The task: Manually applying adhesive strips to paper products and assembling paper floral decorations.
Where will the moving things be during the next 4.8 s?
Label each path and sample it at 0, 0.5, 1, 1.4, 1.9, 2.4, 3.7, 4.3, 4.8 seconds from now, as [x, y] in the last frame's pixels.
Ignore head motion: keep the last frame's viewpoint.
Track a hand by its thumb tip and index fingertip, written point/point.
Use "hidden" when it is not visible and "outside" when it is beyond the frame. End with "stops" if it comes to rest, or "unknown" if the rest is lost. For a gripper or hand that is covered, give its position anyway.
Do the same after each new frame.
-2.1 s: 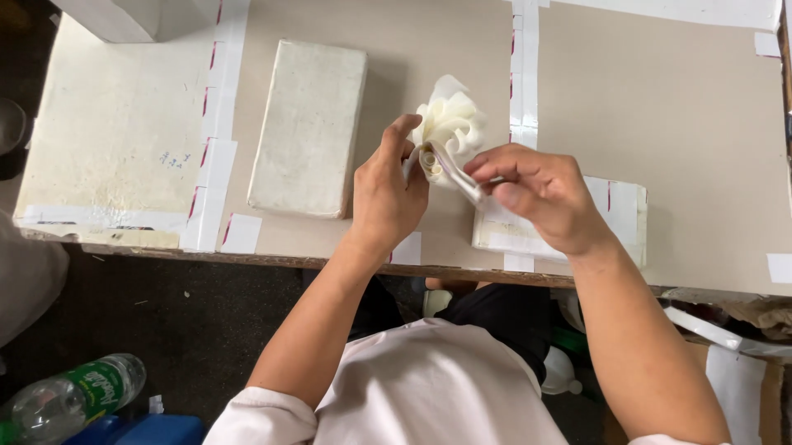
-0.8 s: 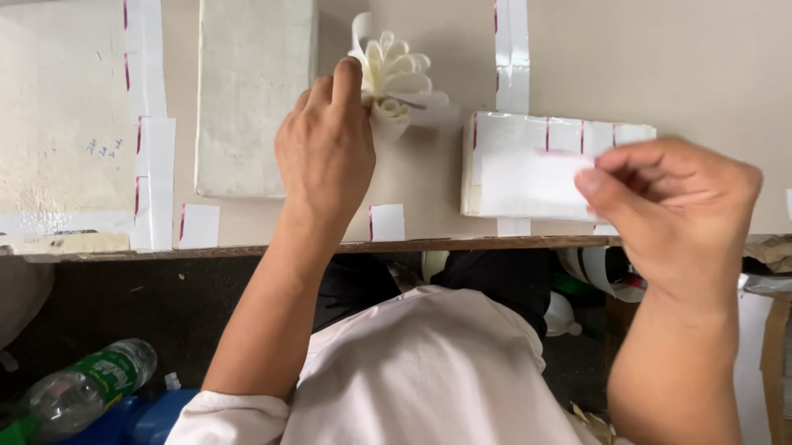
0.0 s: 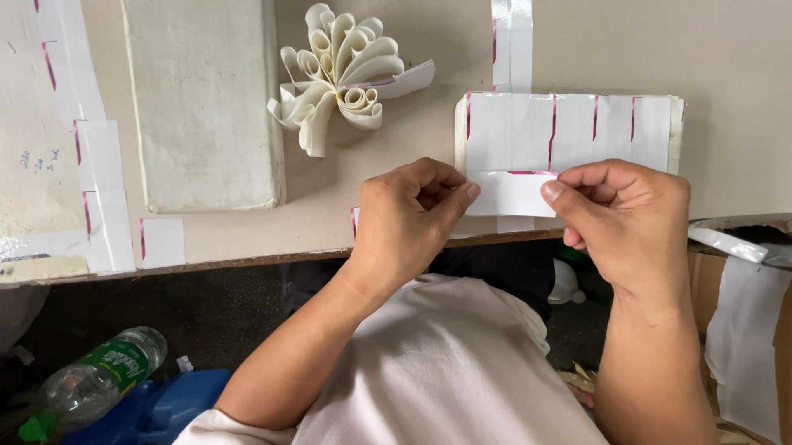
bundle of white strips with curled cream backing paper: [343, 82] [343, 82] [343, 82] [343, 82] [360, 68] [415, 61] [376, 107] stops
white adhesive strip with red edge: hidden hidden hidden hidden hidden [453, 184] [587, 194] stops
left hand: [474, 190]/[461, 186] [479, 195]/[465, 164] [489, 251]/[489, 192] [474, 272]/[474, 196] [321, 103]/[317, 14] [404, 111]/[369, 8] [521, 227]/[554, 200] [525, 238]/[555, 207] [522, 247]/[554, 208]
right hand: [552, 184]/[557, 183] [545, 183]/[555, 180] [543, 194]/[568, 167] [532, 250]/[566, 179] [466, 40]/[447, 21] [444, 151]/[427, 101] [618, 186]/[617, 186] [614, 178]/[622, 181] [608, 183]/[618, 186]

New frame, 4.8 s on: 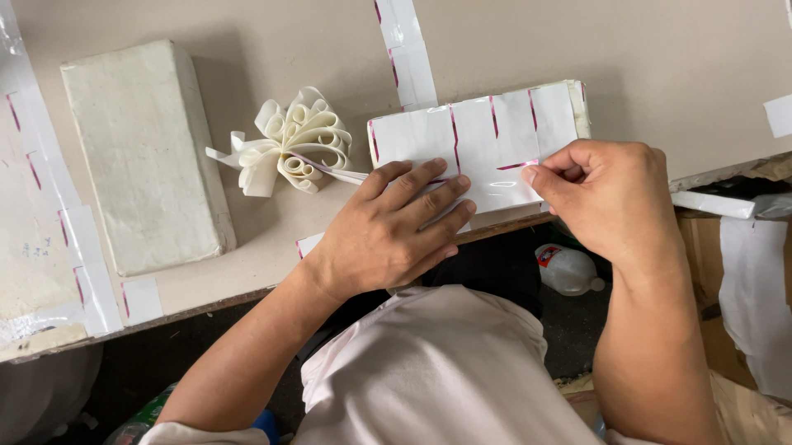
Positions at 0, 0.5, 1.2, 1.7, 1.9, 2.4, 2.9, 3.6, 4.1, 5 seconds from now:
bundle of white strips with curled cream backing paper: [290, 143] [290, 143] [290, 143] [290, 143] [290, 143] [290, 143] [290, 143] [314, 135] [308, 107] [440, 156]
left hand: [450, 248]/[467, 206] [448, 247]/[468, 208] [461, 265]/[486, 208] [484, 257]/[505, 200] [511, 258]/[513, 198] [496, 243]/[498, 186] [461, 304]/[464, 267] [318, 170]/[305, 109] [314, 151]/[290, 100] [395, 217]/[409, 165]
right hand: [531, 170]/[543, 171] [534, 168]/[542, 171] [531, 171]/[543, 168] [593, 163]/[610, 164] [567, 205]/[558, 183] [512, 244]/[506, 195] [522, 220]/[521, 191] [518, 228]/[500, 209] [462, 250]/[458, 189] [447, 232]/[459, 215]

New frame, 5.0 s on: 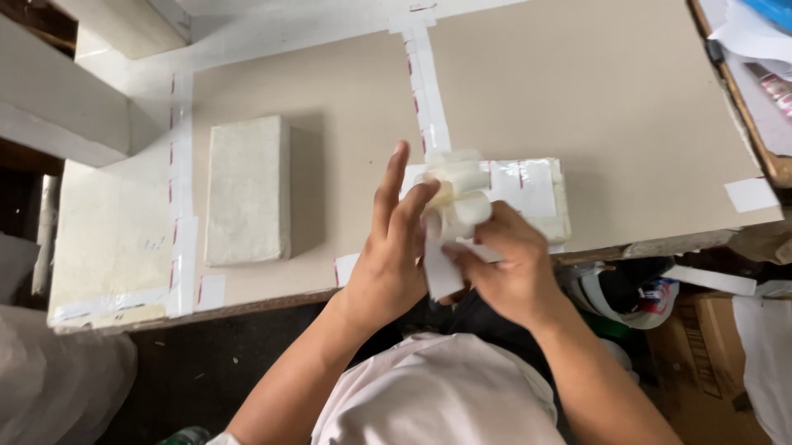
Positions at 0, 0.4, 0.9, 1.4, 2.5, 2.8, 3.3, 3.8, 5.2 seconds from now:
bundle of white strips with curled cream backing paper: [453, 200] [422, 230] [325, 174] [325, 174] [325, 174] [325, 174] [325, 174] [325, 174] [340, 177]
white adhesive strip with red edge: hidden [444, 276] [535, 222] [542, 223] [546, 222] stops
left hand: [413, 232]/[424, 189] [399, 240]/[414, 188] [454, 245]/[471, 215] [499, 255]/[514, 222] [509, 269]/[525, 230] [542, 282]/[557, 216] [511, 279]/[533, 220] [318, 206]/[288, 165] [331, 194]/[318, 172]
right hand: [452, 249]/[460, 235] [451, 273]/[459, 258] [568, 214]/[568, 215] [568, 221]/[570, 221] [569, 219]/[568, 221] [575, 215]/[601, 200] [542, 261]/[563, 221] [552, 250]/[551, 242] [495, 232]/[499, 221]

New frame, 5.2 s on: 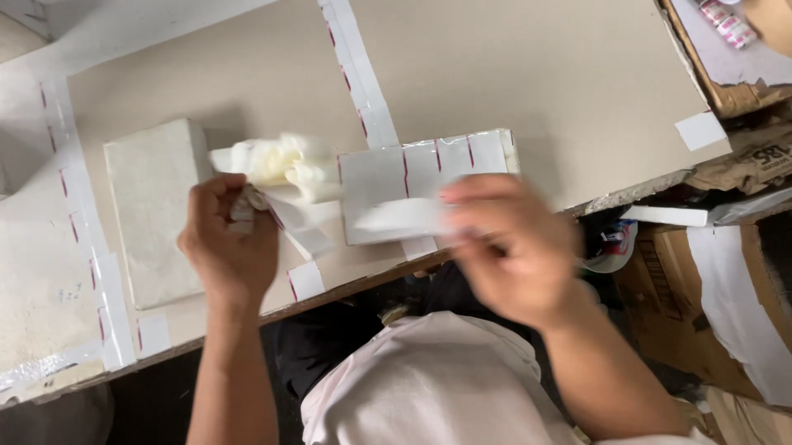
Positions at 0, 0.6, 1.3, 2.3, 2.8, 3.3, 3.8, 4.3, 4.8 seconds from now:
bundle of white strips with curled cream backing paper: [275, 177] [255, 179] stops
white block partly covered in red-edged strips: [427, 183] [427, 183] [427, 183] [427, 183] [427, 183] [427, 183] [446, 143] [322, 166] [314, 198]
white adhesive strip with red edge: [406, 219] [526, 156] [522, 156] [516, 154] [516, 141] [513, 143] hidden hidden hidden
left hand: [266, 201]/[244, 178] [504, 213]/[495, 180] [493, 167]/[496, 144] [509, 167]/[502, 132] [508, 166]/[501, 111] [511, 210]/[505, 114] [501, 214]/[448, 60] [396, 218]/[185, 158] [283, 142]/[304, 120]
right hand: [454, 222]/[456, 212] [524, 133]/[532, 96] [516, 137]/[538, 84] [511, 137]/[528, 86] [524, 147]/[539, 117] [517, 188]/[523, 139] [488, 242]/[545, 108] [307, 189]/[358, 108] [276, 180]/[342, 152]

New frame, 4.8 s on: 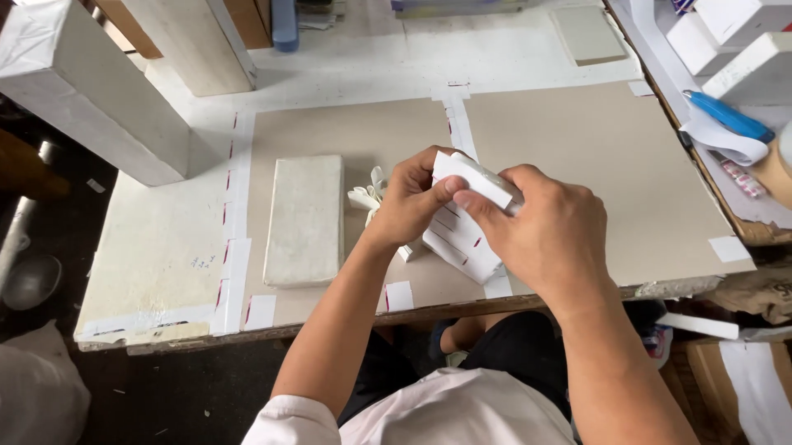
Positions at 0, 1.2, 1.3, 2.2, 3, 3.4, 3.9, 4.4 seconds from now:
bundle of white strips with curled cream backing paper: [370, 198] [370, 198] [370, 198] [370, 198] [370, 198] [388, 211] [403, 235] [445, 215]
white block partly covered in red-edged strips: [468, 220] [484, 231] [482, 236] [498, 256] [618, 208] [537, 230] [547, 224] [547, 224]
left hand: [459, 178]/[464, 171] [443, 167]/[454, 171] [420, 155]/[434, 140] [569, 230]/[528, 198] [549, 353]/[541, 316] [430, 241]/[393, 213] [384, 247]/[379, 219] [420, 239]/[434, 223]
right hand: [460, 198]/[502, 191] [511, 227]/[517, 199] [508, 231]/[522, 200] [512, 295]/[484, 226] [624, 238]/[608, 190] [532, 270]/[534, 200] [462, 247]/[456, 237] [452, 259]/[454, 216]

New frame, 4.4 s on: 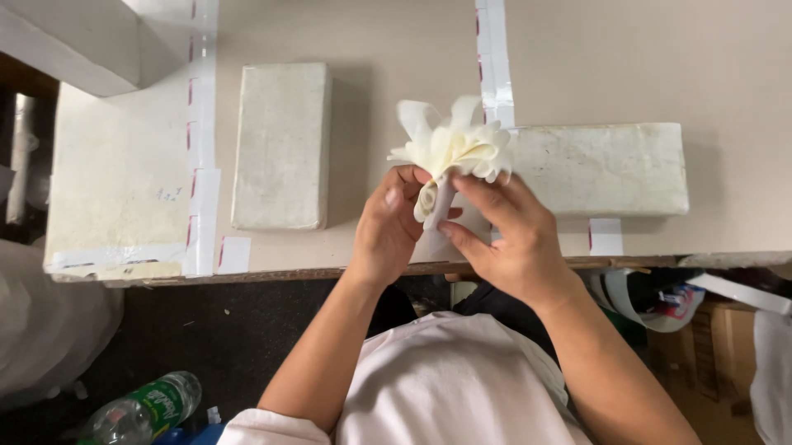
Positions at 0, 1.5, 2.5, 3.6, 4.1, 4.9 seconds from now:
bundle of white strips with curled cream backing paper: [448, 155] [464, 166] [359, 119] stops
white adhesive strip with red edge: hidden [459, 209] [538, 153] [529, 142] [552, 162] [506, 158]
left hand: [406, 192]/[430, 169] [445, 181]/[449, 185] [465, 146]/[461, 140] [496, 124]/[490, 126] [482, 127]/[481, 128] [495, 169]/[487, 174]
right hand: [447, 219]/[452, 168] [460, 200]/[469, 163] [574, 134]/[577, 134] [557, 125]/[558, 128] [572, 126]/[568, 128] [494, 132]/[491, 127]

